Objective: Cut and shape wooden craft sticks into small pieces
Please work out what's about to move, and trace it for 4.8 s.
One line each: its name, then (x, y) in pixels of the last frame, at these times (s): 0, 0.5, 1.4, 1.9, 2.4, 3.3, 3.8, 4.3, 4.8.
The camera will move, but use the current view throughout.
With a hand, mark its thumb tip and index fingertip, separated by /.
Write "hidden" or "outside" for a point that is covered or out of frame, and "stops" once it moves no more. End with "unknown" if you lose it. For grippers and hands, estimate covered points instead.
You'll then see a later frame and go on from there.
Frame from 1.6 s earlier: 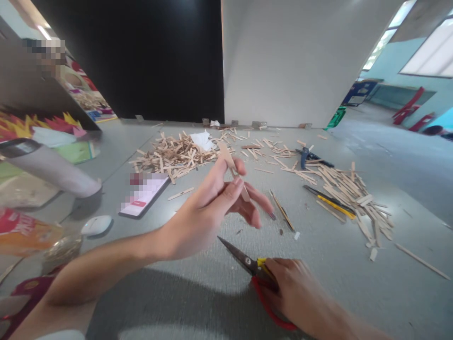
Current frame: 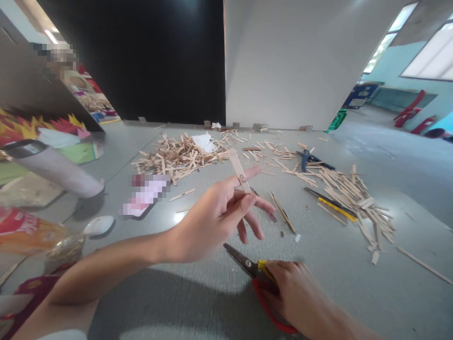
red and yellow handled scissors: (260, 276) (259, 275) (291, 223) stops
notched wooden craft stick: (239, 171) (223, 152) (256, 214) (272, 232) (278, 232) (283, 228) (279, 229) (270, 237) (256, 248)
flat wooden craft stick: (210, 188) (210, 188) (210, 188) (211, 188) (211, 187) (270, 205) (262, 201) (226, 192) (206, 187)
flat wooden craft stick: (183, 195) (183, 195) (183, 195) (183, 195) (183, 195) (183, 195) (183, 195) (183, 195) (194, 196)
left hand: (260, 194)/(262, 166) (225, 171)/(217, 173) (246, 226)/(236, 233) (220, 191)/(214, 194) (215, 195)/(211, 191) (261, 215)/(271, 213) (246, 206)/(256, 202) (196, 183)/(194, 179) (202, 199)/(194, 195)
right hand: (264, 285)/(270, 292) (258, 282)/(263, 287) (275, 246)/(267, 216) (277, 244)/(270, 230) (277, 241)/(273, 234) (294, 244)/(289, 246) (291, 242)/(284, 245) (284, 243)/(276, 246) (269, 249)/(262, 254)

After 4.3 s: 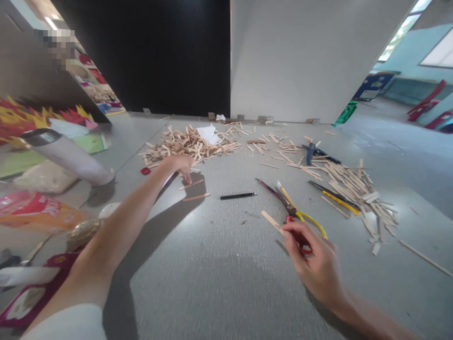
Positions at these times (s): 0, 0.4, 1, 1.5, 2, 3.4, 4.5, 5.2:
notched wooden craft stick: (274, 223) (260, 234) (271, 237) stops
flat wooden craft stick: (230, 183) (210, 178) (250, 190) (273, 232) (267, 211) (270, 216) (266, 201) (276, 202)
flat wooden craft stick: (191, 184) (200, 186) (241, 199) (270, 233) (283, 222) (292, 223) (292, 218) (294, 214)
left hand: (201, 175)/(199, 170) (207, 190)/(199, 185) (250, 194)/(240, 199) (269, 237)/(261, 242) (267, 218)/(247, 222) (278, 225)/(257, 239) (282, 202)/(274, 218) (268, 208)/(285, 197)
right hand: (286, 231)/(278, 234) (271, 237)/(265, 242) (273, 236)/(268, 215) (278, 238)/(274, 235) (294, 224)/(295, 235) (290, 231)/(285, 228) (294, 230)/(288, 229) (292, 225)/(290, 229)

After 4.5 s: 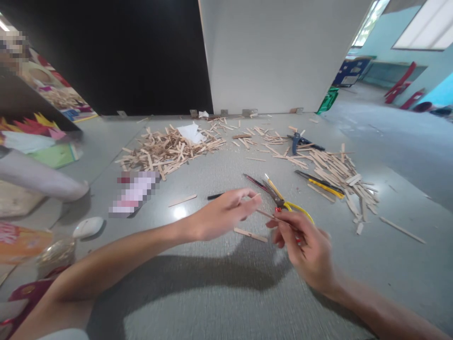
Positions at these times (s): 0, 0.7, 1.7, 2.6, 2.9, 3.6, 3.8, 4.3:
flat wooden craft stick: (249, 197) (261, 197) (265, 198) (265, 197) (276, 210) (270, 211) (264, 205) (248, 188)
flat wooden craft stick: (268, 214) (268, 211) (273, 216) (273, 215) (267, 219) (261, 216) (261, 210) (251, 193)
left hand: (264, 197)/(260, 213) (252, 204)/(270, 190) (254, 210)/(270, 196) (257, 213)/(272, 192) (268, 228)/(280, 209) (277, 222)/(269, 222) (265, 211)/(258, 205) (250, 194)/(250, 183)
right hand: (280, 223)/(273, 223) (276, 219)/(275, 222) (282, 221)/(282, 229) (281, 219)/(281, 227) (276, 221)/(276, 232) (274, 220)/(276, 233) (272, 217)/(267, 226) (290, 219)/(282, 212)

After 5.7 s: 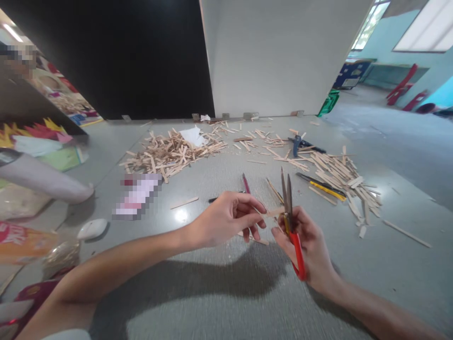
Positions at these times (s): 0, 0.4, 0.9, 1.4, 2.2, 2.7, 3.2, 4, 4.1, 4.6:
red and yellow handled scissors: (292, 230) (288, 241) (275, 251) (276, 250) (275, 250) (274, 251) (275, 252) (275, 241) (276, 225) (288, 211)
flat wooden craft stick: (271, 213) (251, 176) (277, 213) (282, 218) (281, 220) (282, 221) (282, 220) (247, 168) stops
flat wooden craft stick: (262, 214) (248, 175) hidden hidden hidden hidden hidden (241, 169) stops
left hand: (273, 219)/(265, 218) (244, 179)/(240, 185) (255, 211)/(262, 214) (262, 219)/(271, 224) (259, 224)/(271, 233) (261, 223)/(270, 233) (262, 221)/(269, 231) (242, 181)/(248, 178) (241, 179)/(246, 180) (245, 180)/(241, 178)
right hand: (265, 227)/(281, 227) (288, 246)/(261, 246) (274, 269)/(255, 262) (275, 264)/(264, 262) (271, 253)/(264, 271) (273, 253)/(266, 272) (271, 250)/(269, 276) (258, 236)/(267, 246) (267, 225)/(276, 232) (284, 214)/(289, 215)

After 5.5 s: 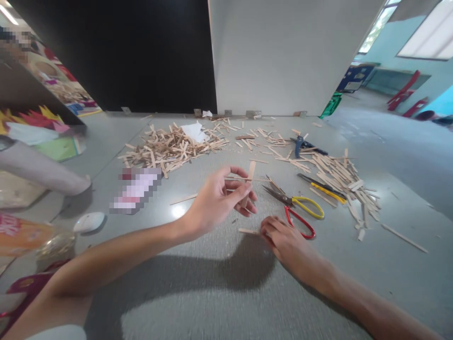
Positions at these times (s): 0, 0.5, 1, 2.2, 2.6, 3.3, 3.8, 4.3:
notched wooden craft stick: (252, 232) (267, 219) (265, 220) (281, 211) (281, 218) (277, 222) (278, 226) (276, 219)
flat wooden craft stick: (250, 179) (254, 185) (252, 188) (266, 202) (269, 208) (277, 218) (280, 219) (277, 215)
flat wooden craft stick: (248, 179) (252, 185) (252, 186) (262, 204) (266, 211) (282, 233) (284, 236) (281, 225)
left hand: (258, 184)/(248, 180) (260, 189)/(257, 187) (250, 183)/(254, 186) (268, 212)/(268, 211) (279, 223)/(271, 223) (284, 233)/(274, 225) (292, 236)/(271, 229) (291, 229)/(274, 222)
right hand: (263, 231)/(258, 237) (277, 224)/(263, 220) (273, 222)/(264, 222) (285, 213)/(283, 221) (280, 218)/(279, 228) (277, 222)/(278, 236) (277, 227)/(275, 241) (277, 221)/(279, 236)

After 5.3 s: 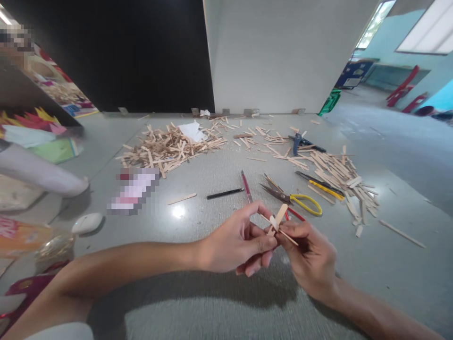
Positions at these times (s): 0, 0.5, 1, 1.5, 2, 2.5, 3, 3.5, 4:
notched wooden craft stick: (275, 225) (275, 234) (266, 218) (268, 216) (269, 218) (274, 223) (273, 219) (270, 214) (264, 216)
flat wooden craft stick: (277, 220) (281, 225) (276, 213) (276, 210) (277, 211) (279, 214) (278, 213) (277, 209) (269, 211)
flat wooden craft stick: (282, 233) (282, 240) (280, 225) (278, 224) (276, 226) (279, 230) (280, 228) (275, 222) (270, 218)
left hand: (292, 234)/(270, 227) (289, 241)/(268, 234) (287, 228)/(279, 220) (286, 221)/(263, 225) (285, 221)/(266, 220) (285, 222)/(266, 226) (283, 221)/(267, 222) (283, 216)/(266, 223) (272, 217)/(268, 213)
right hand: (278, 234)/(280, 244) (279, 241)/(282, 252) (275, 225)/(278, 230) (273, 219)/(274, 227) (273, 219)/(273, 227) (275, 225)/(263, 225) (273, 221)/(266, 231) (271, 219)/(272, 230) (267, 219)/(263, 228)

